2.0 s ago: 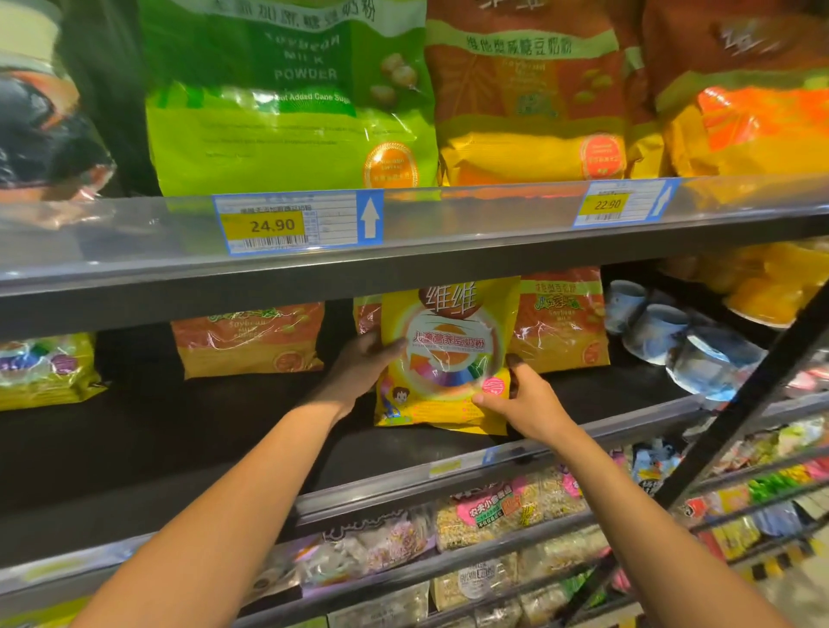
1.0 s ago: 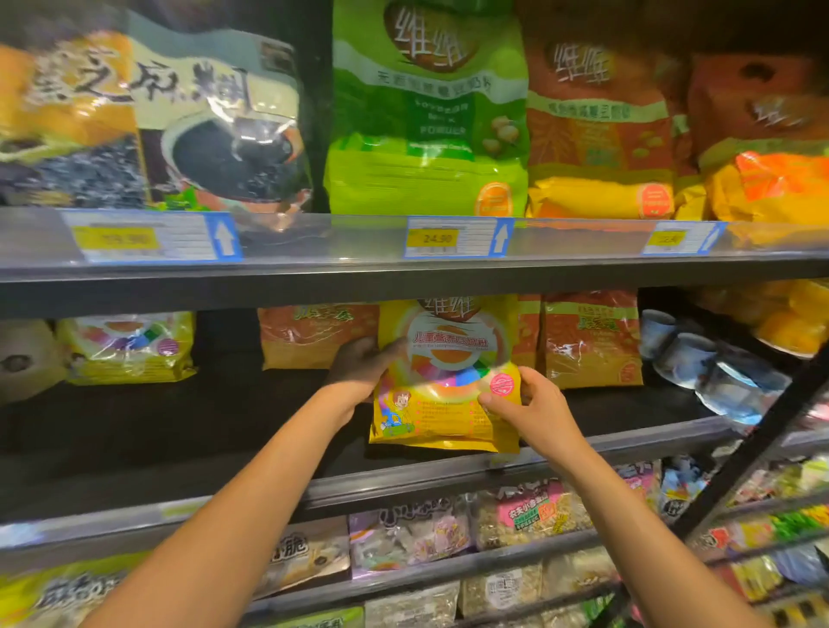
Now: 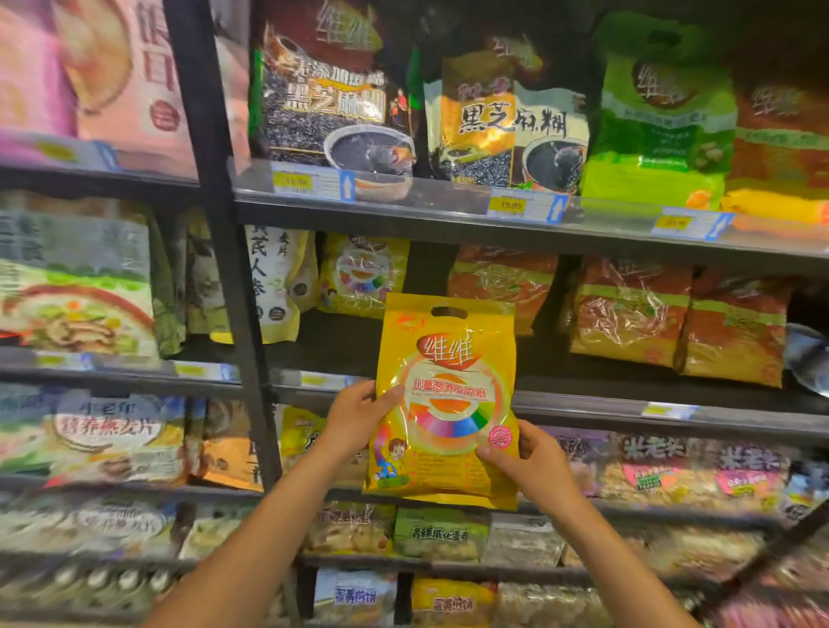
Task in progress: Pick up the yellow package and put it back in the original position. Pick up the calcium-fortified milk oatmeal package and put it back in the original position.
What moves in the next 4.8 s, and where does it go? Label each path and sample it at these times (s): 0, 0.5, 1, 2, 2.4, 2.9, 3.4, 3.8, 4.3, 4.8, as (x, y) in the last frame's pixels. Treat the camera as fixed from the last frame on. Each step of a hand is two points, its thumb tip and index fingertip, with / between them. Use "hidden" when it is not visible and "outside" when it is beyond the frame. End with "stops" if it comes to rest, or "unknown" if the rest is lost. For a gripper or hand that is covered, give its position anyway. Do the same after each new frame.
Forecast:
yellow soy milk powder package: (446, 396) (398, 363) (384, 312) (368, 299) (368, 300) (365, 293) (359, 280) stops
left hand: (400, 388)/(403, 398) (357, 349)/(335, 355) (359, 315)/(333, 298) (337, 309)/(322, 287) (335, 311)/(315, 285) (343, 327)/(325, 287) (367, 371)/(350, 330) (391, 408)/(374, 355) (377, 519)/(346, 450) outside/(99, 555)
right hand: (480, 449)/(486, 430) (425, 400)/(430, 386) (410, 322)/(415, 323) (386, 319)/(391, 301) (385, 320)/(391, 303) (396, 336)/(410, 302) (422, 367)/(435, 333) (458, 407)/(473, 364) (468, 507)/(481, 444) (288, 591)/(318, 483)

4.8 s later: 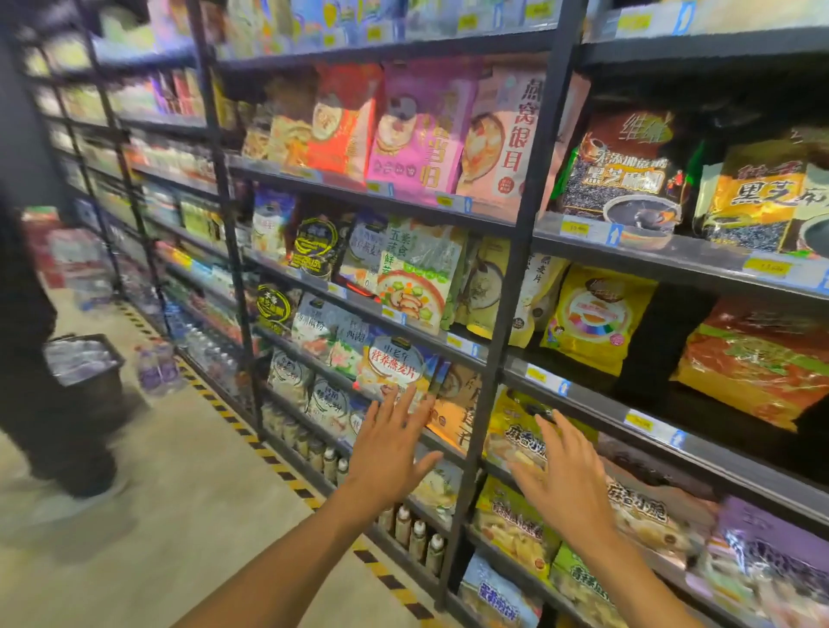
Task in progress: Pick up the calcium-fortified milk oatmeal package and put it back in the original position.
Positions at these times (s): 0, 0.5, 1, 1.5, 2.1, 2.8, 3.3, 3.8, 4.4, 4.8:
blue milk calcium oatmeal package: (269, 224) (269, 224) (269, 224) (269, 224) (269, 224) (273, 226) (270, 221) (265, 219) (262, 227) (268, 240)
left hand: (442, 450)/(428, 393) (266, 384)/(250, 344) (199, 319)/(186, 289) (223, 263)/(214, 242) (239, 218)/(236, 211) (259, 215)/(257, 219) (258, 197)/(260, 208) (262, 198)/(262, 207) (256, 208)/(257, 221) (262, 225)/(264, 233)
right hand: (512, 456)/(538, 418) (332, 374)/(358, 340) (262, 306)/(282, 283) (266, 263)/(284, 246) (266, 246)/(285, 233) (269, 247)/(287, 238) (272, 238)/(284, 231) (270, 233)/(282, 224) (269, 244)/(279, 234) (274, 263)/(283, 254)

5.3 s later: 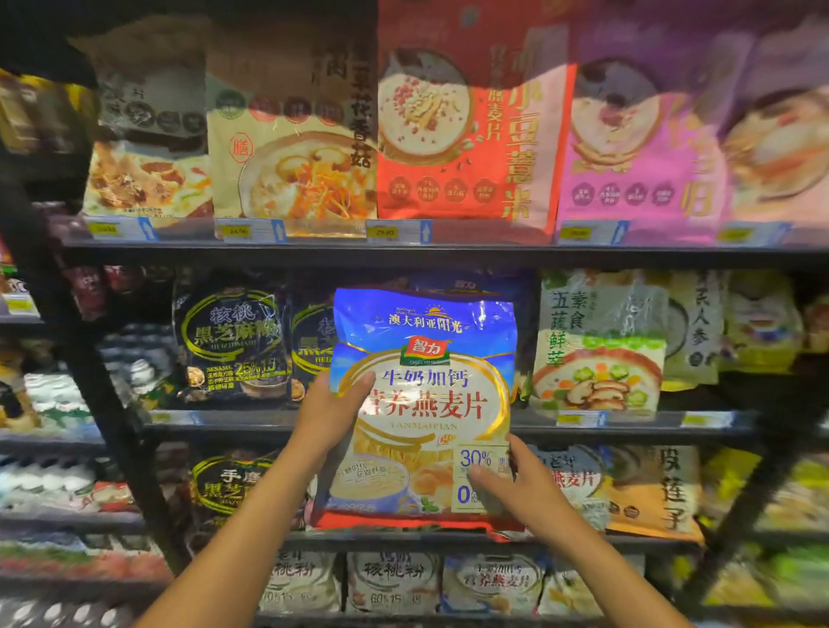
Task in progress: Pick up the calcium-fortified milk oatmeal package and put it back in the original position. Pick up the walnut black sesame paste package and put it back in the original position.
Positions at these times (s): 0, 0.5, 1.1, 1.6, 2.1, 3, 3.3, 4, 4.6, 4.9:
blue milk calcium oatmeal package: (420, 409) (460, 360) (464, 333) (469, 337) (482, 353) stops
black walnut sesame paste package: (311, 347) (311, 347) (311, 347) (311, 347) (311, 347) (311, 347) (311, 347) (311, 347) (334, 345) (338, 346)
left hand: (372, 370)/(370, 379) (418, 349)/(405, 336) (420, 321)/(409, 325) (430, 324)/(411, 328) (438, 347)/(419, 350) (426, 375)/(401, 323) (394, 409)/(371, 352) (315, 398)/(291, 346) (298, 333)/(273, 351) (301, 327)/(288, 341)
right hand: (470, 469)/(479, 437) (505, 401)/(536, 367) (502, 359)/(533, 335) (502, 371)/(539, 352) (514, 395)/(545, 380) (522, 410)/(549, 368) (501, 429)/(524, 375) (396, 422)/(422, 367) (362, 395)/(381, 372) (371, 389)/(391, 374)

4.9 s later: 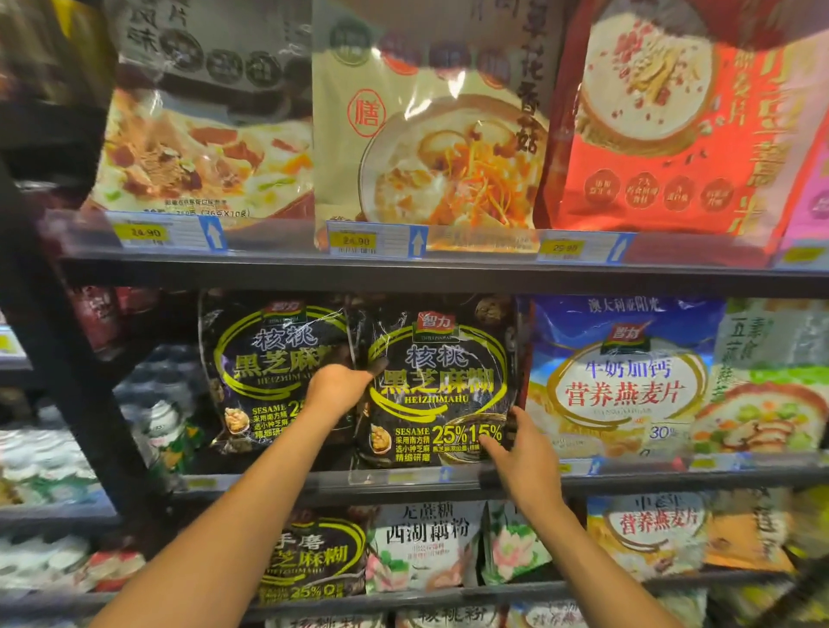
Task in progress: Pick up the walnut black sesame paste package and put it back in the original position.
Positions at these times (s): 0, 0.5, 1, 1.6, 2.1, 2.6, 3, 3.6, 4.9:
black walnut sesame paste package: (435, 382) (426, 382) (404, 382) (399, 435) (315, 420) (295, 378) (299, 374) (298, 383) (281, 385)
left hand: (384, 357)/(356, 371) (381, 349)/(351, 340) (350, 323)/(342, 320) (326, 385)/(339, 386) (226, 371)/(243, 373) (216, 326)/(219, 327) (225, 326)/(218, 323) (254, 409)/(196, 382) (237, 430)/(205, 408)
right hand: (480, 437)/(500, 415) (481, 418)/(498, 402) (471, 408)/(490, 389) (471, 476)/(482, 451) (379, 478)/(401, 421) (338, 425)/(363, 391) (336, 429)/(360, 399) (332, 447)/(360, 402) (315, 446)/(346, 409)

